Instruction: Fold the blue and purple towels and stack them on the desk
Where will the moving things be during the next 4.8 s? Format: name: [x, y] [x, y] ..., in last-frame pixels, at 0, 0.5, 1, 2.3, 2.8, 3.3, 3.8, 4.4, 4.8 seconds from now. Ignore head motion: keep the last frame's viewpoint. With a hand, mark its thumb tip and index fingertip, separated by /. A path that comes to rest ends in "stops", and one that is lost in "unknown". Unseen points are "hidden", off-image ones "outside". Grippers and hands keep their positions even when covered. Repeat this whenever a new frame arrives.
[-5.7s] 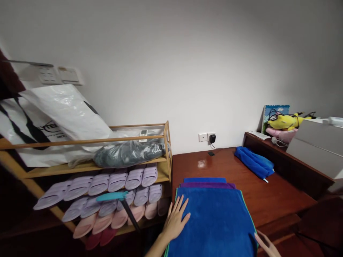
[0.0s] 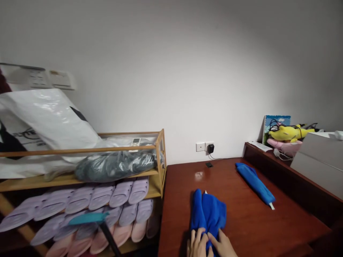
royal blue towel: [199, 218] [182, 230] [182, 228] [204, 236] [201, 250] [211, 246] [222, 243] [226, 239] [223, 243]
royal blue towel: [215, 216] [256, 205] [269, 216] stops
right hand: [210, 233]/[210, 235] [261, 213]/[257, 199] [249, 231]/[247, 222] [228, 242]/[223, 236] [207, 251]/[207, 231] [248, 233]/[247, 219] [264, 233]/[261, 219] [281, 226]/[280, 217] [288, 232]/[285, 226]

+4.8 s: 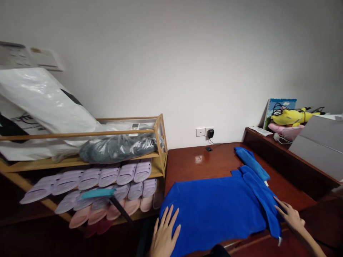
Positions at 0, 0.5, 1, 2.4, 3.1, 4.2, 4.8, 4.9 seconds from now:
royal blue towel: [217, 213] [214, 212] [215, 211] [218, 207] [222, 210] [217, 206] [216, 205] [220, 203]
royal blue towel: [262, 191] [260, 178] [282, 193] [283, 196] stops
left hand: [176, 226]/[178, 210] [177, 225]/[178, 209] [177, 225]/[178, 209] [179, 211]/[177, 198] [170, 215]/[171, 201] [187, 225]/[189, 208] unknown
right hand: [276, 205]/[274, 200] [272, 176]/[272, 172] [299, 204]/[304, 200] [262, 195]/[262, 188] [283, 220]/[277, 213] [243, 189]/[244, 179] [242, 186]/[242, 179] [240, 210]/[240, 209]

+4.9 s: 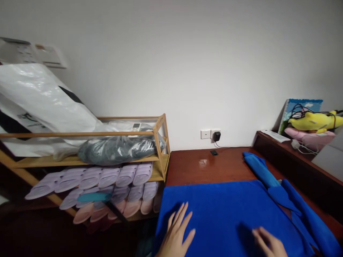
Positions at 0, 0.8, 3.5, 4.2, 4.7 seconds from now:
royal blue towel: [225, 220] [209, 224] outside [196, 204] [193, 204]
left hand: [191, 227]/[195, 211] [209, 165]/[207, 165] outside/[118, 247] [172, 172]/[171, 170] [182, 189]/[181, 180]

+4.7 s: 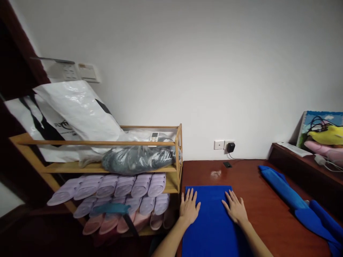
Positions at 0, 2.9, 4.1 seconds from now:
royal blue towel: [211, 220] [213, 217] [204, 182]
left hand: [200, 202]/[198, 191] [205, 246]/[207, 227] [199, 202]/[198, 190]
right hand: [222, 201]/[226, 191] [223, 241]/[224, 221] [222, 207]/[223, 194]

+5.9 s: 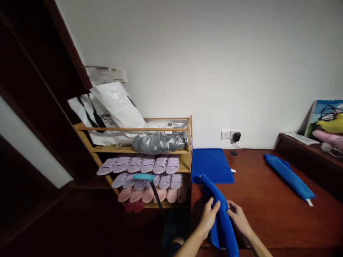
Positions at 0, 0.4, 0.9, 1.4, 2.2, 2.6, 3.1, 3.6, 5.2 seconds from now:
royal blue towel: [221, 216] [216, 217] [221, 217] [224, 217] [239, 220] [241, 219] [237, 220] [238, 222] [238, 206]
left hand: [217, 202]/[216, 197] [212, 211]/[212, 201] [205, 211]/[208, 198] [191, 214]/[199, 208] [218, 216]/[217, 200] [213, 222]/[212, 205] [202, 201]/[203, 195] [202, 196]/[204, 194] [189, 170]/[188, 171]
right hand: [225, 209]/[221, 204] [219, 206]/[221, 199] [221, 217]/[216, 202] [250, 216]/[247, 206] [282, 214]/[278, 203] [239, 216]/[237, 201] [290, 225]/[287, 212] unknown

